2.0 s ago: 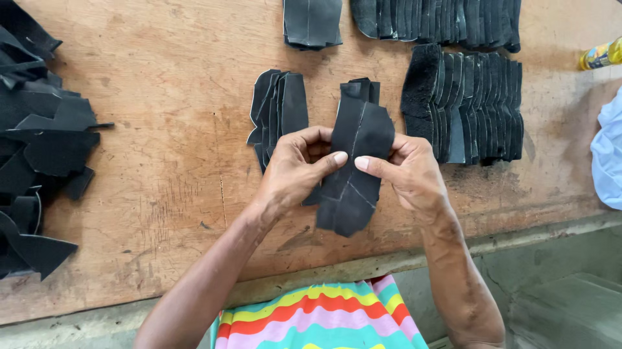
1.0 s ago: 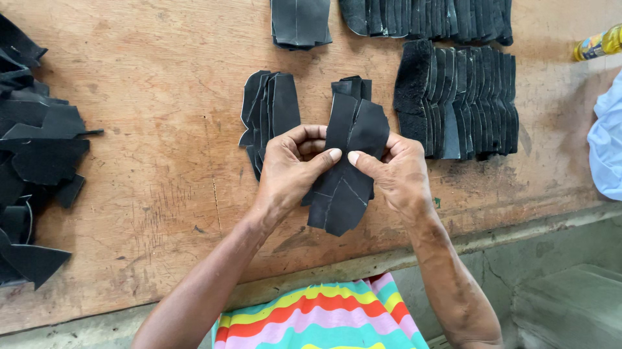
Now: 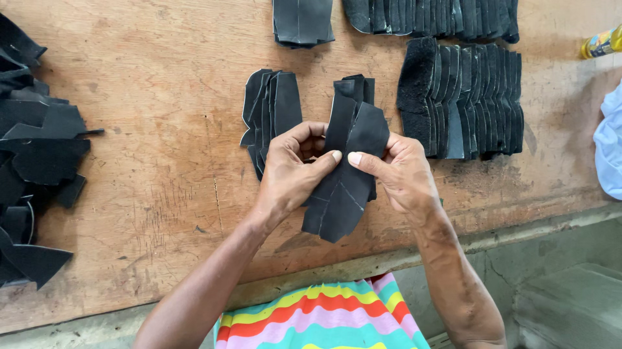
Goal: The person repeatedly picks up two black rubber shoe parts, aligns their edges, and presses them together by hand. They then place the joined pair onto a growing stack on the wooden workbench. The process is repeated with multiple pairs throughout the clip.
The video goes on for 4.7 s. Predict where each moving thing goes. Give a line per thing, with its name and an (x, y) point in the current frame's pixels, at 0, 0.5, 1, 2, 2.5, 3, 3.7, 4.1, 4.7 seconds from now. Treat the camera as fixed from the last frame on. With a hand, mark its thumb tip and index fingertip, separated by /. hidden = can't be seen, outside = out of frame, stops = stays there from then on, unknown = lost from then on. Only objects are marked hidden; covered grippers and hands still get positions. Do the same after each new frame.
black joined rubber shoe panel: (346, 169) (348, 170) (344, 168) (336, 173) (340, 176) (340, 179) (334, 186) (339, 187) (338, 191)
left hand: (340, 153)/(340, 133) (338, 154)/(338, 136) (335, 152)/(333, 137) (331, 154)/(326, 137) (329, 152)/(331, 137) (329, 157)/(329, 140) (327, 161)/(328, 144) (330, 153)/(331, 136) (327, 150)/(329, 138)
right hand: (354, 157)/(352, 142) (360, 155)/(354, 134) (354, 154)/(350, 135) (346, 157)/(342, 140) (348, 160)/(344, 133) (348, 162)/(344, 140) (339, 165)/(334, 147) (347, 154)/(348, 140) (342, 162)/(345, 145)

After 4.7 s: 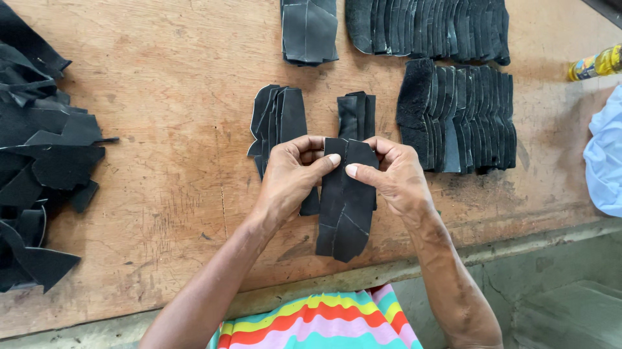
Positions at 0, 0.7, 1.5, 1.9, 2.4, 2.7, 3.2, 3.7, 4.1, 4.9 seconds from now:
black joined rubber shoe panel: (345, 197) (340, 199) (341, 198) (340, 198) (342, 201) (340, 203) (338, 206) (337, 207) (335, 210) (335, 214)
left hand: (336, 157)/(338, 146) (334, 163)/(336, 153) (335, 168)/(335, 147) (335, 166)/(335, 146) (340, 174)/(340, 146) (337, 165)/(338, 149) (334, 167)/(335, 151) (334, 164)/(332, 153) (331, 164)/(328, 154) (334, 171)/(336, 158)
right hand: (350, 170)/(352, 153) (349, 172)/(352, 157) (352, 173)/(354, 156) (350, 171)/(353, 156) (354, 170)/(352, 159) (352, 173)/(352, 160) (348, 176)/(348, 162) (348, 173)/(346, 162) (346, 173)/(344, 164) (346, 172)/(342, 170)

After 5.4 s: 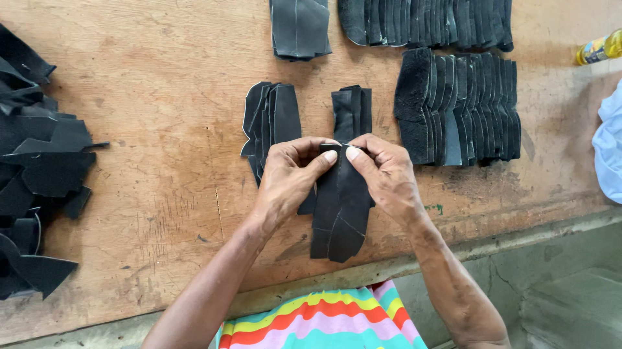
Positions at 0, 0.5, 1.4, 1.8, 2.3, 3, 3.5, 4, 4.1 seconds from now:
black joined rubber shoe panel: (341, 202) (335, 206) (343, 189) (347, 188) (334, 182) (346, 67) (305, 13) stops
wide tapered black rubber strip: (287, 114) (287, 114) (287, 114) (287, 114) (287, 114) (287, 114) (287, 114) (287, 114) (286, 151)
left hand: (335, 154)/(339, 147) (336, 158)/(342, 152) (341, 160)/(344, 149) (348, 160)/(350, 149) (311, 121)/(318, 126) (306, 115)/(302, 92) (256, 101)/(256, 93) (268, 116)/(264, 103) (271, 116)/(266, 100)
right hand: (350, 151)/(344, 155) (346, 156)/(347, 155) (358, 154)/(354, 145) (352, 154)/(351, 142) (340, 189)/(356, 136) (353, 73)/(374, 33) (299, 20)/outside (283, 128)/(286, 83) (286, 132)/(287, 100)

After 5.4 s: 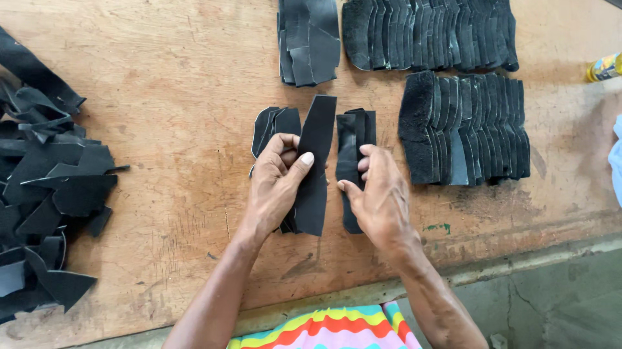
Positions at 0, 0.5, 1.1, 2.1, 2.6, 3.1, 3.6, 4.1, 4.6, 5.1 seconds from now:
wide tapered black rubber strip: (314, 169) (288, 166) (327, 194) (337, 179) (335, 183) (302, 182) (300, 157) (282, 175) (311, 205) (333, 181)
narrow wavy black rubber strip: (348, 170) (338, 177) (347, 215) (374, 169) (403, 209) (399, 144) stops
narrow angular black rubber strip: hidden hidden hidden hidden (350, 204) (350, 204) (340, 156) (338, 153) (327, 231) (377, 200)
left hand: (311, 155)/(308, 146) (291, 148)/(292, 137) (312, 169)/(337, 150) (332, 166)/(345, 142) (335, 168)/(351, 153) (307, 151)/(307, 139) (292, 164)/(296, 128) (285, 147)/(289, 136) (303, 174)/(314, 153) (323, 166)/(330, 154)
right hand: (340, 184)/(363, 148) (348, 179)/(341, 173) (350, 249)/(353, 248) (380, 163)/(369, 159) (403, 214)/(399, 204) (391, 150)/(409, 125) (342, 177)/(350, 144) (343, 173)/(339, 159) (340, 227)/(337, 216) (395, 214)/(388, 194)

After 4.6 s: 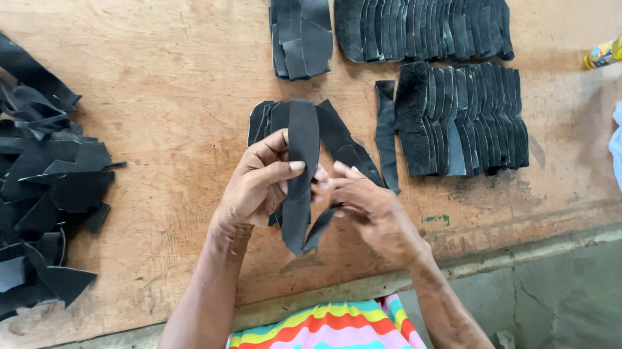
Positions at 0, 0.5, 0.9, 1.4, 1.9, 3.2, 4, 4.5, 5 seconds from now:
wide tapered black rubber strip: (300, 176) (320, 165) (313, 164) (299, 162) (307, 178) (330, 172) (323, 170) stops
narrow angular black rubber strip: (326, 218) (373, 187) (375, 178) (341, 173) (349, 170) (370, 166) (357, 166) (350, 166) (348, 167)
left hand: (300, 162)/(310, 141) (321, 156)/(327, 145) (310, 165)/(319, 140) (295, 155)/(301, 135) (304, 156)/(308, 147) (329, 156)/(346, 149) (328, 175)/(326, 153) stops
right hand: (339, 216)/(336, 204) (392, 200)/(385, 181) (382, 180)/(377, 159) (349, 172)/(348, 153) (348, 170)/(350, 154) (366, 174)/(355, 168) (356, 174)/(353, 158) (349, 172)/(349, 156) (347, 173)/(346, 156)

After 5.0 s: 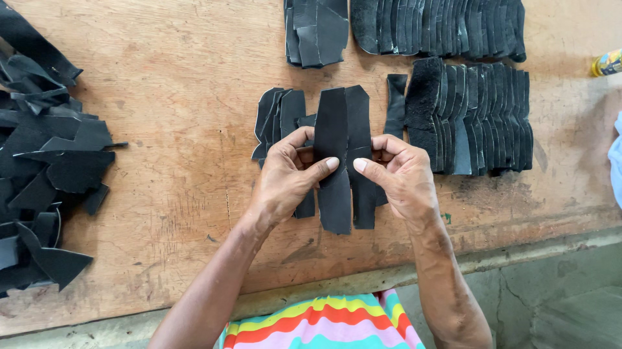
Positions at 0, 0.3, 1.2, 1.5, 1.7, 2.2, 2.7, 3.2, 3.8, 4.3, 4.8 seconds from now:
wide tapered black rubber strip: (332, 160) (333, 160) (332, 167) (330, 167) (328, 167) (328, 169) (329, 167) (331, 172) (328, 170) (330, 171) (331, 175)
narrow angular black rubber strip: (361, 157) (360, 159) (360, 169) (357, 169) (355, 170) (354, 175) (353, 172) (359, 174) (355, 174) (357, 176) (358, 178)
left hand: (339, 160)/(336, 143) (337, 161)/(335, 143) (339, 168)/(339, 149) (336, 165)/(337, 150) (335, 164)/(336, 149) (336, 170)/(337, 154) (340, 167)/(340, 153) (339, 165)/(341, 155) (338, 164)/(338, 152) stops
right hand: (358, 164)/(358, 146) (357, 165)/(357, 148) (354, 171)/(355, 161) (350, 171)/(349, 158) (348, 171)/(347, 157) (348, 176)/(345, 163) (351, 173)/(350, 167) (354, 169)/(355, 156) (350, 166)/(352, 155) stops

